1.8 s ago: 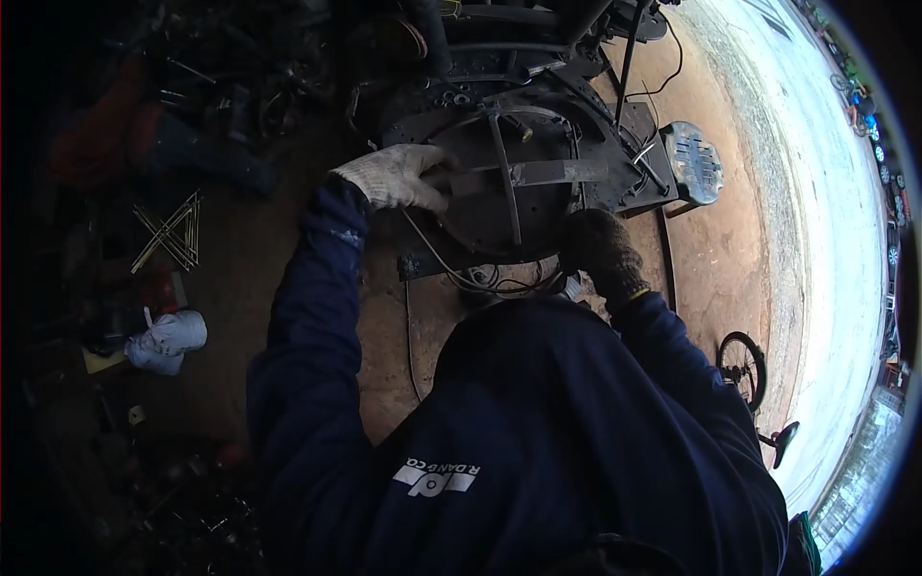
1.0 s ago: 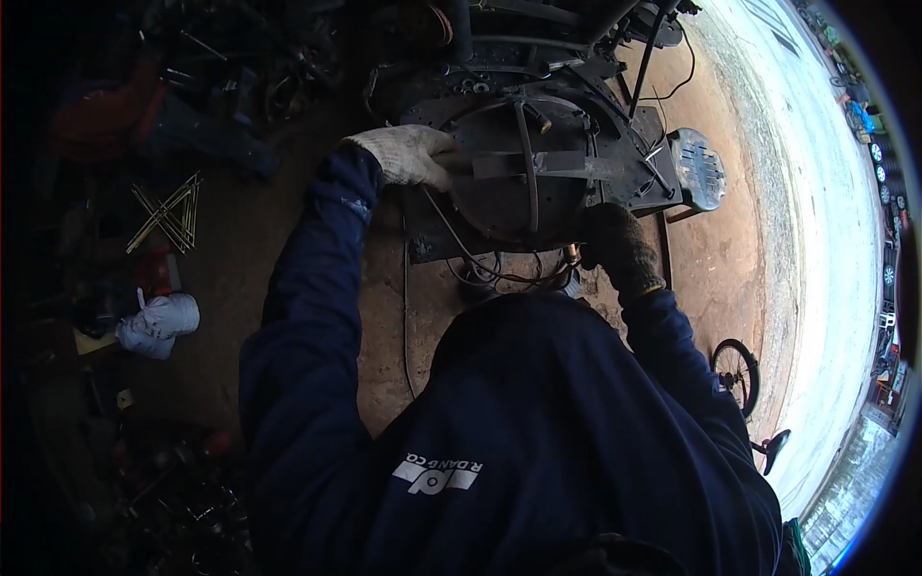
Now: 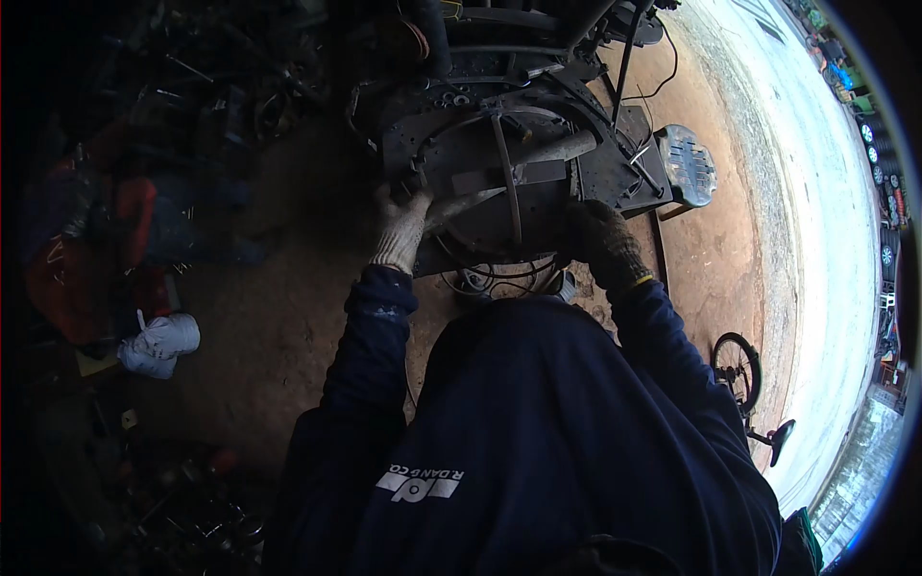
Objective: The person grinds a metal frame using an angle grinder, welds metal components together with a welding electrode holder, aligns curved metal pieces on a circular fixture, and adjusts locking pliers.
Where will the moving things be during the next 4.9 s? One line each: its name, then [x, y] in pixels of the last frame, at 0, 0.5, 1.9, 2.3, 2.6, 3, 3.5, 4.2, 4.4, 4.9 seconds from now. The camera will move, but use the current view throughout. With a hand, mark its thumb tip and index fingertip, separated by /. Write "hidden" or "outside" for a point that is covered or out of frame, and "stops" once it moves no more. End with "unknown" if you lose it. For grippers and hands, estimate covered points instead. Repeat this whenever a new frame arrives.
left hand: [421, 186]/[396, 182] [422, 190]/[414, 168] [412, 176]/[411, 163] [406, 173]/[409, 167] [403, 168]/[405, 166] [409, 162]/[408, 159] [400, 153]/[400, 149] [402, 147]/[400, 143] [392, 143]/[385, 136] [495, 288]/[498, 270]
right hand: [577, 203]/[565, 215] [566, 223]/[566, 226] [575, 178]/[583, 170] [577, 178]/[579, 170] [581, 180]/[583, 171] [571, 168]/[573, 167] [571, 164]/[570, 162] [579, 159]/[574, 154] [588, 157]/[581, 148] [644, 292]/[648, 287]

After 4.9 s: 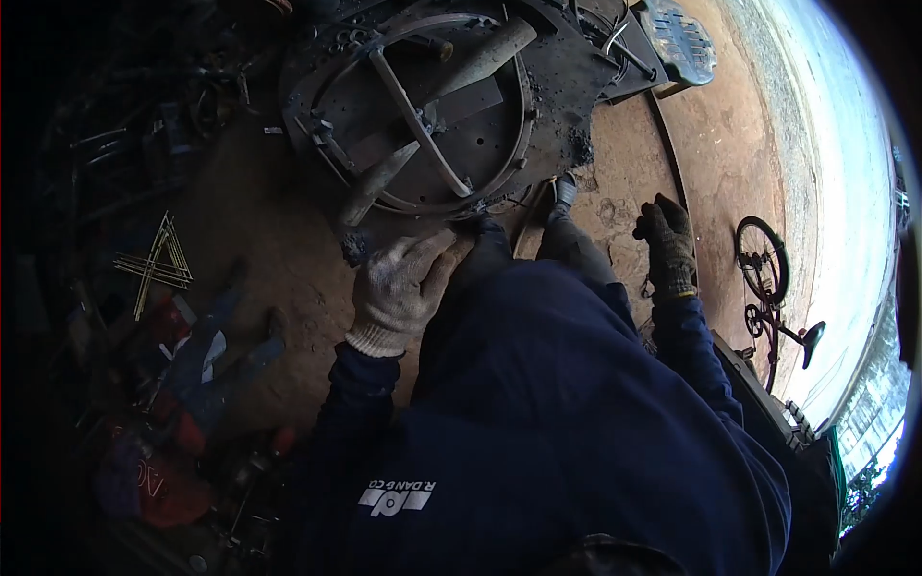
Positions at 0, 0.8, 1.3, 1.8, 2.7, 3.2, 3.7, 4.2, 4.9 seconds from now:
left hand: [448, 260]/[446, 238] [454, 237]/[439, 214] [433, 253]/[420, 227] [425, 271]/[407, 254] [424, 239]/[416, 229] [292, 184]/[285, 175] [337, 168]/[336, 158] [342, 167]/[342, 159] [339, 159]/[341, 155]
right hand: [650, 208]/[654, 197] [666, 228]/[662, 227] [655, 204]/[651, 205] [654, 204]/[650, 205] [642, 224]/[640, 225] [612, 96]/[603, 91] [511, 88]/[522, 104] [529, 94]/[528, 86] [514, 93]/[529, 85]

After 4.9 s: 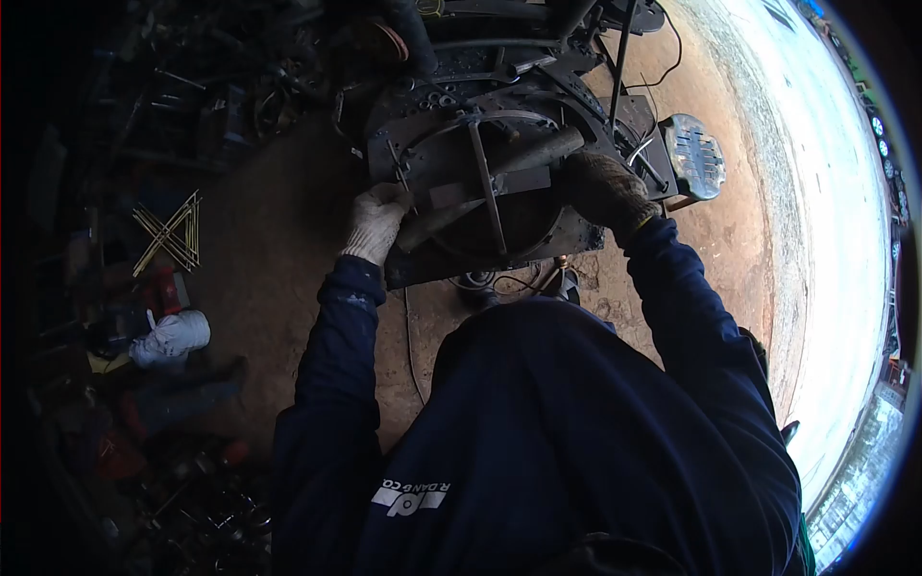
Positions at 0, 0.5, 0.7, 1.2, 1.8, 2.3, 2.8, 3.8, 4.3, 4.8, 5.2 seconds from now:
left hand: [407, 197]/[409, 194] [411, 192]/[398, 193] [415, 196]/[399, 196] [409, 204]/[398, 203] [402, 203]/[395, 197] [457, 269]/[444, 249] [497, 261]/[491, 248] [484, 272]/[480, 246] [435, 260]/[422, 242] [402, 187]/[396, 192] [409, 183]/[400, 186]
right hand: [557, 183]/[568, 180] [568, 179]/[573, 177] [568, 185]/[577, 190] [592, 109]/[594, 119] [551, 68]/[563, 74] [576, 198]/[577, 184] [559, 191]/[574, 189] [548, 209]/[549, 196] [554, 212]/[559, 195] [550, 212]/[550, 193] [547, 216]/[557, 189]

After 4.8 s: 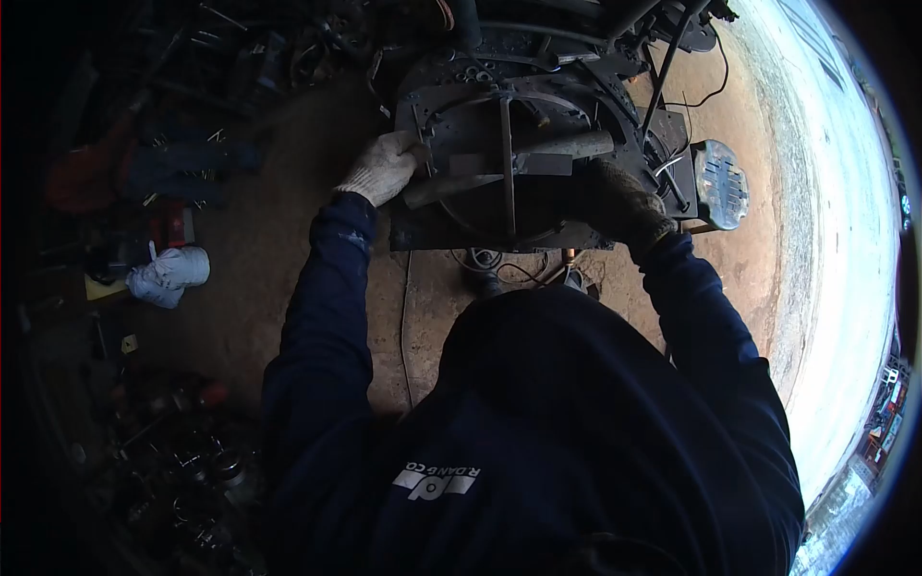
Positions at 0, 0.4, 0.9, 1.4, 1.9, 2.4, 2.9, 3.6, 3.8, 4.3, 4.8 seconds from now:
left hand: [424, 151]/[417, 156] [431, 149]/[422, 151] [432, 153]/[411, 161] [432, 152]/[421, 163] [419, 147]/[407, 151] [488, 245]/[482, 230] [492, 250]/[492, 223] [554, 238]/[553, 227] [543, 238]/[543, 224] stops
right hand: [567, 203]/[570, 185] [563, 206]/[578, 182] [571, 196]/[591, 183] [574, 185]/[583, 181] [589, 196]/[598, 190] [616, 257]/[635, 234] [587, 221]/[605, 172] [627, 225]/[631, 182] [639, 195]/[639, 158] [604, 201]/[605, 162] [621, 187]/[628, 151]

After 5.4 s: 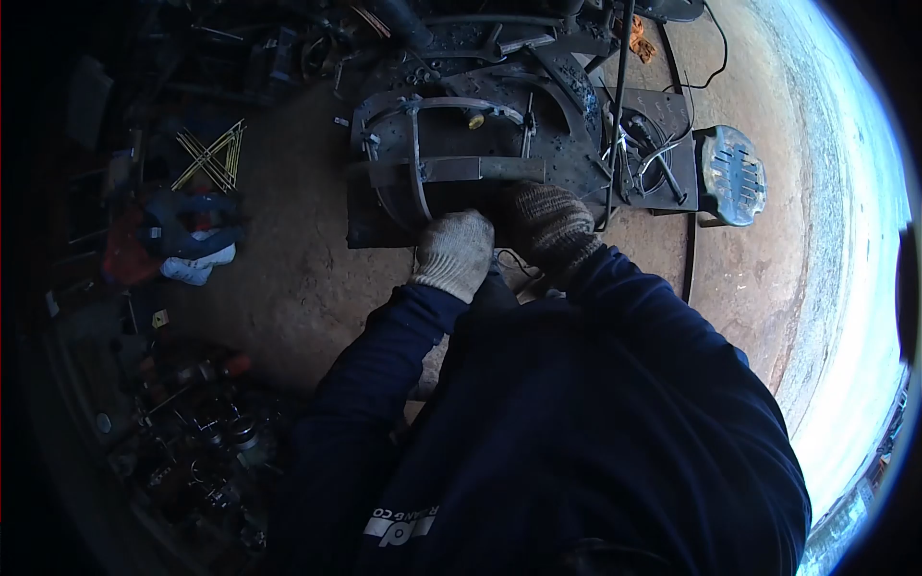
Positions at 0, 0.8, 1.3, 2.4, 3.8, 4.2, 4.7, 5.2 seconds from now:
silver locking pliers: [648, 160] [648, 160] [648, 160] hidden [647, 150] [642, 135] [680, 241] [384, 282]
left hand: [471, 238]/[468, 237] [429, 271]/[412, 253] [392, 224]/[381, 203] [398, 237]/[409, 228] [396, 240]/[399, 222] [405, 237]/[413, 223] [405, 242]/[412, 228] [422, 270]/[455, 274]
right hand: [490, 224]/[494, 204] [646, 266]/[651, 252] [566, 262]/[569, 240] [544, 251]/[561, 243] [619, 131]/[623, 126] [653, 128]/[655, 126] [674, 282]/[657, 271] [357, 371]/[385, 333]

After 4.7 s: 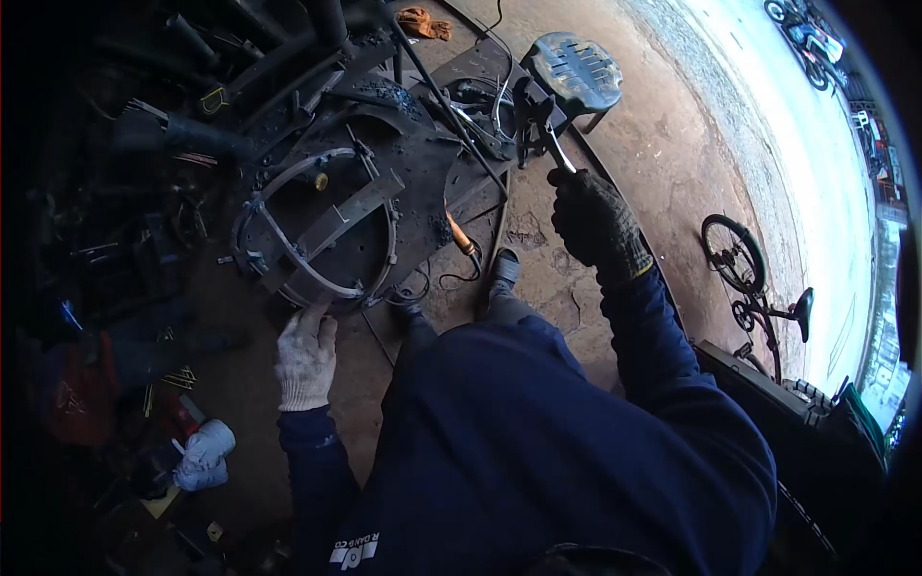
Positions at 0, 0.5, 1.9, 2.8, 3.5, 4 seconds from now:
silver locking pliers: [550, 141] [357, 303] [358, 349] [331, 347] stops
left hand: [329, 321]/[327, 305] [341, 330]/[375, 315] [346, 363]/[365, 375] [328, 335]/[343, 355] [335, 349]/[348, 365] [315, 343]/[338, 365]
right hand: [575, 179]/[554, 182] [352, 456]/[356, 408] [327, 396]/[348, 371] [307, 416]/[299, 381] [314, 424]/[303, 389] [300, 396]/[320, 380]

